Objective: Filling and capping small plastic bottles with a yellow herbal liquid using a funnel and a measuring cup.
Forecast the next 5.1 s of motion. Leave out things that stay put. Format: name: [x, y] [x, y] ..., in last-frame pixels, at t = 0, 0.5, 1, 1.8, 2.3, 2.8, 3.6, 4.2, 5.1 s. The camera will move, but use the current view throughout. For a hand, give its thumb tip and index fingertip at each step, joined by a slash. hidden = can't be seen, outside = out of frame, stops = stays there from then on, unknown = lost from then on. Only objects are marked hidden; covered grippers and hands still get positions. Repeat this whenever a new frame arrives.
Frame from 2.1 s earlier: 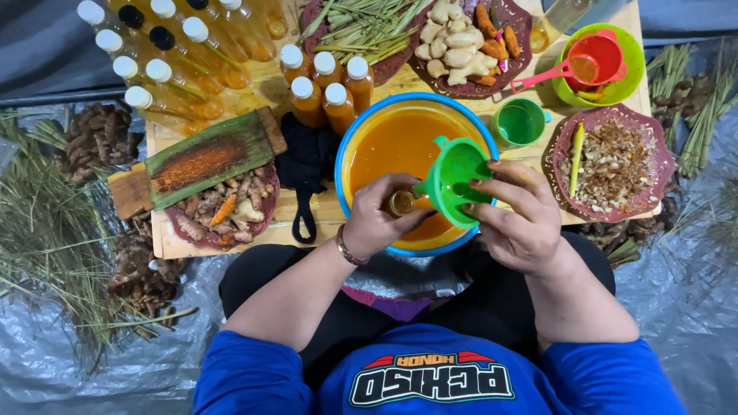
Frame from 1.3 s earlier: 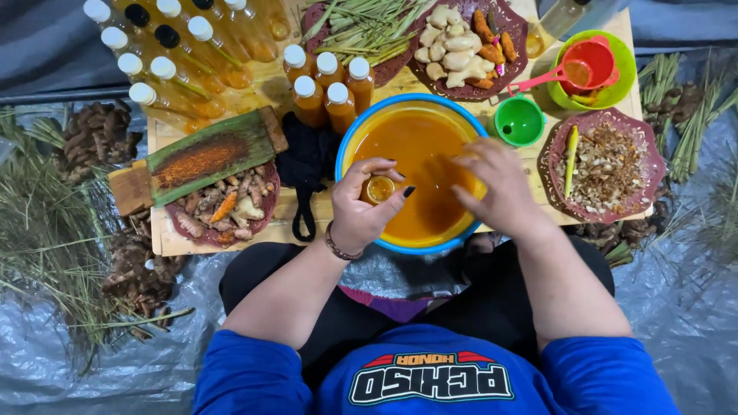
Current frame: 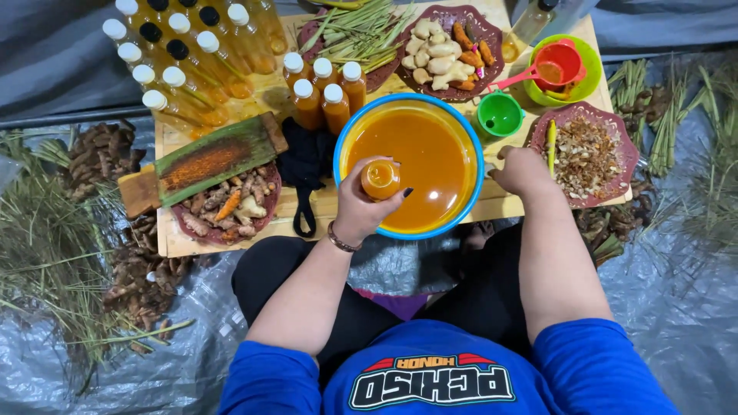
small clear plastic bottle: [381, 180] [384, 182] [398, 187] [409, 206] [409, 207] [407, 209] [411, 211] [429, 167] [415, 165]
white bottle cap: hidden [509, 159] [428, 181] [415, 196] [419, 198] [425, 202] [427, 196] [440, 173] [461, 137]
left hand: [408, 196]/[389, 161] [410, 197]/[392, 160] [421, 205]/[405, 168] [426, 227]/[412, 186] [428, 226]/[410, 187] [431, 218]/[409, 190] [417, 223]/[405, 193] [401, 204]/[385, 153] [402, 204]/[374, 161]
right hand: [494, 173]/[502, 161] [503, 167]/[511, 153] [428, 188]/[420, 170] [425, 200]/[410, 193] [424, 208]/[418, 191] [412, 214]/[429, 194] [410, 197]/[441, 198] [498, 128]/[481, 153] [464, 137]/[451, 125]

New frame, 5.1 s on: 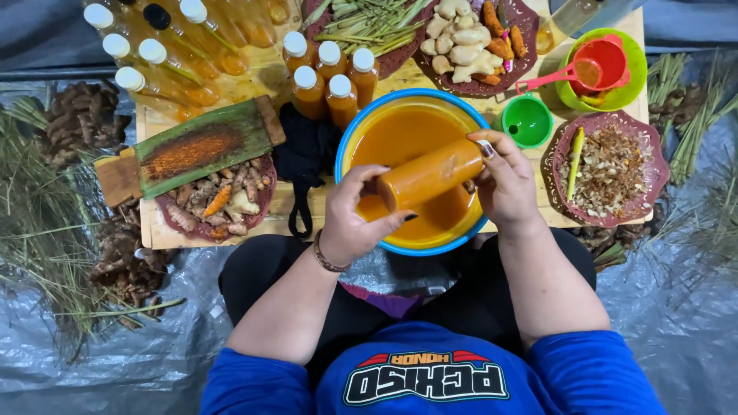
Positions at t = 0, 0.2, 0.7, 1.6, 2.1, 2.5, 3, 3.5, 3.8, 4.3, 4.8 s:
small clear plastic bottle: [430, 174] [421, 167] [432, 166] [443, 182] [424, 199] [417, 200] [414, 202] [411, 196] [416, 192] [411, 169] [423, 169]
white bottle cap: [484, 149] [484, 154] [494, 161] [513, 175] [499, 208] [482, 209] [478, 187] [479, 199] [479, 206] [484, 181] [489, 156]
left hand: [414, 218]/[387, 168] [382, 183]/[372, 154] [407, 199]/[388, 155] [410, 206]/[405, 185] [381, 192]/[386, 190] [360, 178]/[381, 174] [374, 214]/[379, 183] [405, 222]/[392, 179] [378, 175]/[388, 158] [383, 165]/[372, 148] [410, 195]/[386, 154]
right hand: [486, 147]/[473, 131] [485, 152]/[473, 138] [495, 143]/[477, 150] [508, 176]/[498, 159] [491, 228]/[492, 190] [471, 227]/[476, 188] [494, 187]/[467, 179] [461, 150]/[438, 165] [468, 213]/[473, 185] [475, 159]/[462, 153] [489, 159]/[479, 140]

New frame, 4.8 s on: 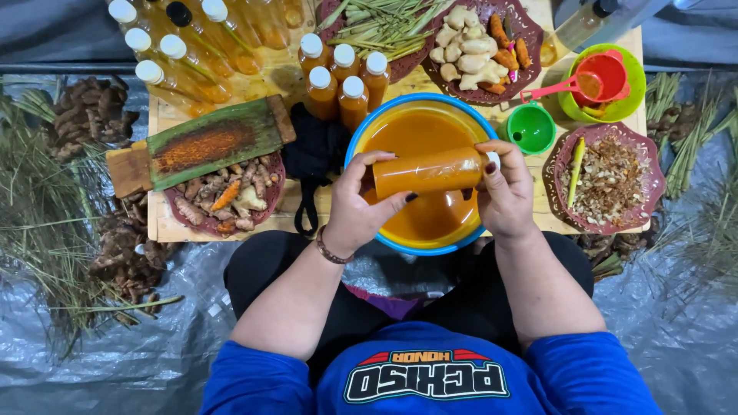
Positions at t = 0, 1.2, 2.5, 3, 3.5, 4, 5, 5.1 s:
small clear plastic bottle: [428, 172] [252, 78] [270, 87] [282, 88] stops
white bottle cap: [492, 161] [236, 65] [262, 76] [278, 73] stops
small clear plastic bottle: [178, 92] [178, 92] [178, 92] [178, 92] [178, 92] [134, 101] [430, 214] [433, 205]
white bottle cap: [149, 71] [149, 71] [149, 71] [149, 71] [149, 71] [125, 85] [449, 192] [456, 177]
left hand: [415, 197]/[393, 156] [277, 80]/[230, 67] [286, 86]/[255, 61] [296, 101]/[269, 54] [221, 80]/[180, 46] [151, 88]/[116, 79] [430, 200]/[418, 165] [420, 190]/[404, 141]
right hand: [492, 164]/[482, 146] [453, 187]/[455, 164] [438, 199]/[438, 181] [435, 200]/[437, 183] [436, 200]/[439, 183] [438, 197]/[440, 179] [417, 217]/[432, 161] [420, 209]/[438, 158]

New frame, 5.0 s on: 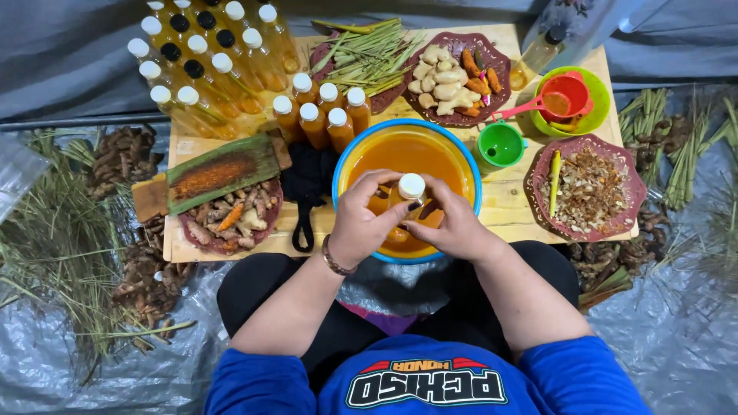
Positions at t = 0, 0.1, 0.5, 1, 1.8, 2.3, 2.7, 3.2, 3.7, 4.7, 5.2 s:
small clear plastic bottle: [402, 210] [410, 207] [419, 203] [418, 197] [415, 209] [413, 205] [411, 204] [409, 187] [397, 204] [400, 205] [376, 189]
white bottle cap: [411, 186] [423, 178] [449, 176] [450, 181] [444, 198] [447, 206] [439, 202] [446, 201] [421, 215] [507, 183] [498, 188]
left hand: [413, 206]/[401, 175] [404, 198]/[387, 156] [373, 182]/[373, 168] [383, 192]/[382, 176] [381, 191]/[381, 174] [385, 196]/[385, 178] [411, 227]/[402, 174] [416, 224]/[375, 158] [409, 219]/[381, 157] [405, 233]/[399, 193] [393, 200]/[389, 173]
right hand: [407, 226]/[417, 174] [411, 218]/[423, 172] [425, 214]/[434, 169] [420, 212]/[434, 165] [427, 220]/[423, 181] [424, 220]/[422, 185] [407, 224]/[421, 182] [423, 205]/[432, 185] [417, 219]/[414, 210] [496, 188]/[496, 165] [490, 208]/[491, 193]

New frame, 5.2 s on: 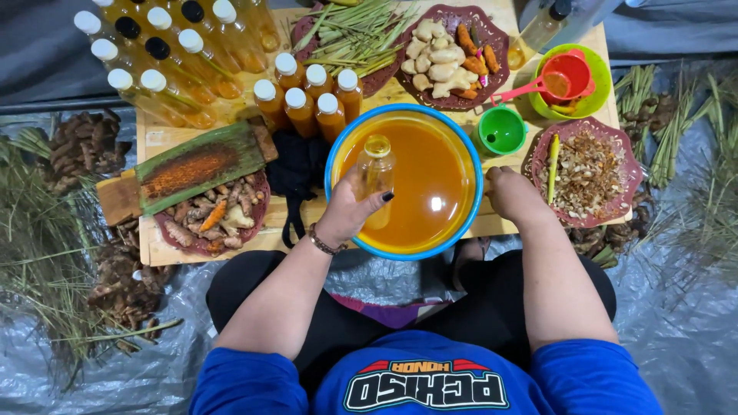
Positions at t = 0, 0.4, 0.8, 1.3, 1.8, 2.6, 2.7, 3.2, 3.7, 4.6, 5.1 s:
green plastic funnel: [502, 129] [502, 129] [500, 133] [485, 148] [438, 170] [369, 151] [369, 153] [320, 156] [331, 166] [369, 191] [405, 206]
green measuring cup with handle: [500, 134] [500, 134] [500, 134] [500, 134] [500, 134] [498, 134] [498, 128] [426, 162] [413, 178] [473, 125] [461, 126]
small clear plastic bottle: [375, 182] [375, 180] [384, 190] [396, 191] [397, 197] [370, 194] [368, 195] [356, 198] hidden hidden hidden
left hand: [394, 195]/[388, 165] [383, 187]/[382, 166] [400, 205]/[392, 176] [410, 219]/[398, 174] [416, 228]/[407, 192] [384, 195]/[373, 151] [382, 196]/[372, 151] [367, 190]/[355, 155] [363, 192]/[352, 167] [382, 196]/[379, 175] [408, 192]/[409, 179]
right hand: [490, 195]/[491, 178] [496, 183]/[510, 171] [502, 162]/[502, 154] [499, 174]/[505, 174] [466, 193]/[460, 192] [514, 162]/[519, 160] [516, 154]/[521, 150] [447, 183]/[454, 178] [430, 200]/[437, 201] [506, 158]/[518, 158] [498, 152]/[514, 159]

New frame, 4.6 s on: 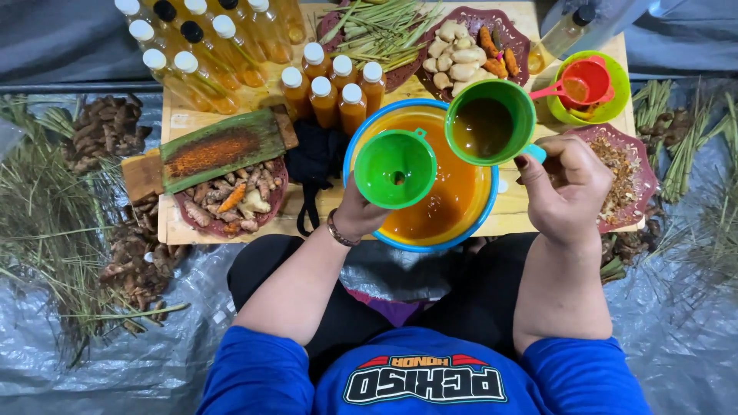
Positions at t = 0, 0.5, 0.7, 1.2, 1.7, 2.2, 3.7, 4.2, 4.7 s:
green plastic funnel: [395, 169] [423, 163] [416, 163] [417, 157] [418, 160] [421, 163] [418, 166] [418, 167] [408, 161]
green measuring cup with handle: [490, 122] [479, 118] [476, 121] [478, 124] [475, 130] [475, 133] [477, 137] [475, 137] [472, 142]
left hand: [396, 190]/[395, 169] [422, 186]/[424, 173] [423, 185]/[419, 168] [419, 178]/[419, 171] [419, 179]/[424, 175] [420, 180]/[426, 179] [420, 187]/[425, 176] [422, 188]/[427, 176] [406, 185]/[414, 177]
right hand: [519, 157]/[532, 157] [514, 147]/[529, 155] [506, 150]/[523, 158] [500, 157]/[525, 156] [493, 164]/[520, 162] [492, 168]/[516, 166] [497, 177]/[519, 174] [496, 172]/[521, 173] [503, 159]/[515, 160]

